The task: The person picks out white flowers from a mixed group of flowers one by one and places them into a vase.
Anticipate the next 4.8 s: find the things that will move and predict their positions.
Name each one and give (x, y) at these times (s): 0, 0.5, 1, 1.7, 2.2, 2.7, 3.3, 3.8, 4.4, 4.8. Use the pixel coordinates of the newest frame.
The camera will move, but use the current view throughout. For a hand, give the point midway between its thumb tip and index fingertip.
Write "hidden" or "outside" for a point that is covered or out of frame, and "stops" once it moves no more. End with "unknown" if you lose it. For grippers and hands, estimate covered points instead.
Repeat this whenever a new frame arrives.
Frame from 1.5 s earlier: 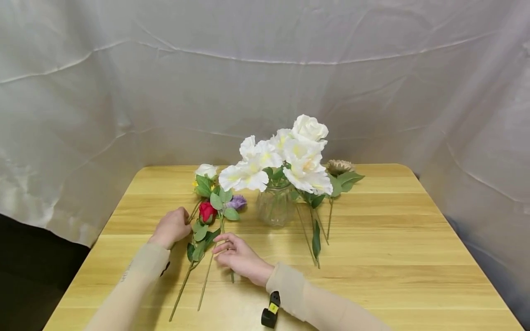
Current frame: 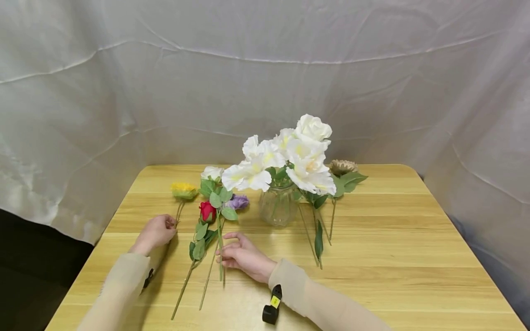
white rose with leafy stem: (214, 188) (215, 188) (214, 188) (214, 186) (204, 183) (194, 178) (188, 166) (187, 153) (204, 138) (224, 125)
left hand: (176, 228) (173, 225) (177, 213) (180, 216) (180, 217) (181, 217) (183, 212) (194, 204) (205, 199) (213, 197)
right hand: (224, 246) (220, 247) (217, 242) (216, 223) (213, 227) (211, 227) (213, 227) (221, 222) (237, 216) (248, 209)

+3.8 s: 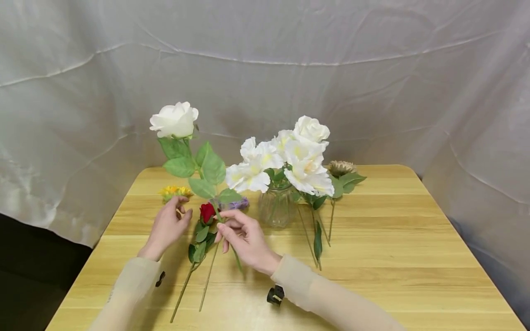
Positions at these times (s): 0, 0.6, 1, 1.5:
white rose with leafy stem: (185, 154) (203, 140) (222, 127) (283, 107)
left hand: (192, 205) (204, 201) (212, 198) (232, 200)
right hand: (219, 223) (236, 218) (246, 210) (273, 189)

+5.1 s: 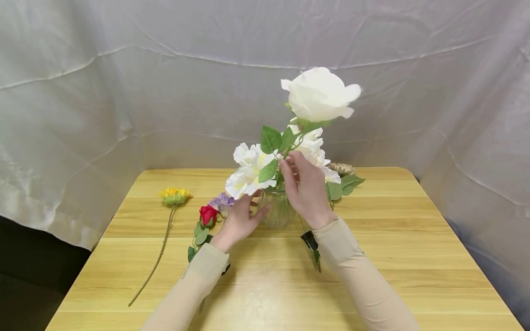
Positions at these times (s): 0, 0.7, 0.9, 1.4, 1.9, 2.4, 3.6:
white rose with leafy stem: (306, 126) (297, 140) (296, 143) (288, 147) (293, 155) (305, 164) (299, 175)
right hand: (283, 161) (283, 170) (282, 170) (284, 175) (280, 181) (285, 185) (289, 194)

